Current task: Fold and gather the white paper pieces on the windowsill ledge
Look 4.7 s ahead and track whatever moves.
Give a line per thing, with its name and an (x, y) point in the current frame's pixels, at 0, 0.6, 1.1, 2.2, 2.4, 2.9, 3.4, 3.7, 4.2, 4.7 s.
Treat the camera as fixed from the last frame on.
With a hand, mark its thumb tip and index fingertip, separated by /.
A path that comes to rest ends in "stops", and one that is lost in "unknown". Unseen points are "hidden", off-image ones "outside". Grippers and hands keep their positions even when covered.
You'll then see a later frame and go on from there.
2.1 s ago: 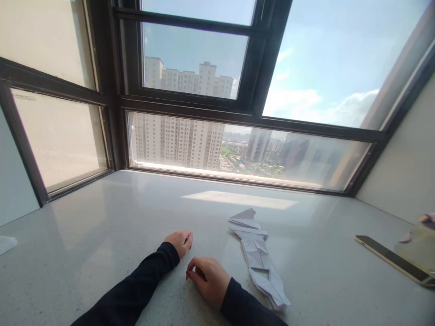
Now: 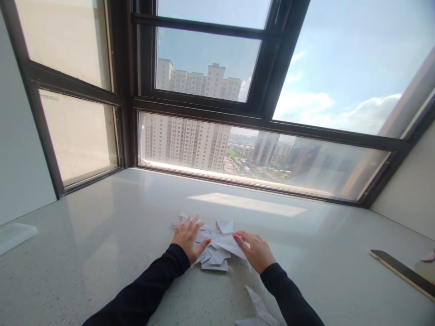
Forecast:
pile of folded white paper pieces: (215, 244) (216, 247) (219, 251) stops
left hand: (208, 243)/(204, 226) (201, 237)/(197, 226) (217, 265)/(209, 232) (207, 242)/(203, 228) (212, 251)/(211, 232) (198, 232)/(198, 211) (209, 253)/(206, 226) (202, 241)/(202, 224) (219, 256)/(217, 229) (204, 247)/(214, 228)
right hand: (235, 238)/(235, 238) (249, 306)/(234, 248) (226, 247)/(235, 232) (224, 251)/(229, 237) (217, 257)/(216, 235) (243, 232)/(241, 223) (231, 238)/(228, 226) (231, 240)/(234, 231) (232, 245)/(225, 234) (231, 238)/(227, 237)

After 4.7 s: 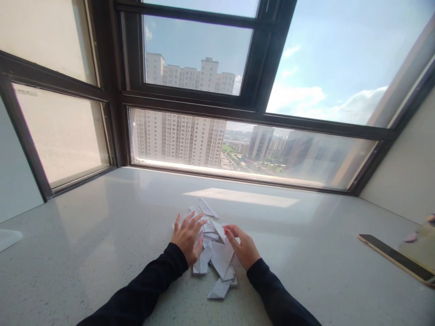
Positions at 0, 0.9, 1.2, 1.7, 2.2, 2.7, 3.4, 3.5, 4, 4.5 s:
left hand: (199, 241)/(209, 222) (231, 298)/(225, 238) (215, 273)/(219, 234) (196, 230)/(190, 218) (200, 234)/(195, 221) (228, 290)/(225, 239) (202, 236)/(198, 221) (204, 238)/(201, 223) (208, 243)/(210, 222) (202, 238)/(198, 224)
right hand: (226, 231)/(222, 230) (218, 218)/(217, 213) (213, 219)/(210, 210) (236, 229)/(234, 220) (225, 229)/(221, 222) (224, 229)/(220, 219) (226, 227)/(223, 221) (226, 229)/(224, 222) (226, 232)/(224, 217) (218, 236)/(216, 226)

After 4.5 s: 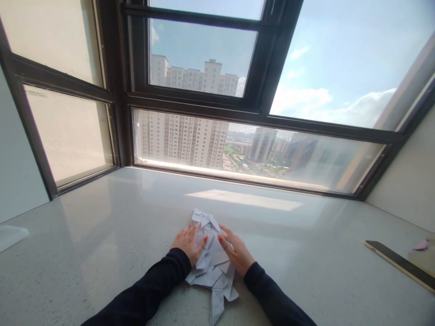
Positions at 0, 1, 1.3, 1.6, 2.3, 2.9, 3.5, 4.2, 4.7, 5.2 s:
pile of folded white paper pieces: (212, 254) (212, 254) (214, 251) (213, 244) (214, 241) (211, 242) (211, 240) (210, 244) (206, 242) (206, 241)
left hand: (204, 240)/(200, 226) (194, 231)/(200, 218) (225, 295)/(226, 241) (214, 256)/(216, 226) (209, 238)/(206, 222) (210, 242)/(200, 218) (215, 253)/(211, 225) (210, 242)/(207, 228) (192, 218)/(190, 216) (190, 228)/(194, 213)
right hand: (220, 239)/(218, 228) (238, 234)/(232, 225) (223, 240)/(220, 231) (228, 232)/(223, 230) (227, 224)/(226, 218) (206, 213)/(204, 207) (220, 250)/(224, 230) (230, 232)/(227, 224) (224, 234)/(222, 226) (225, 238)/(222, 230)

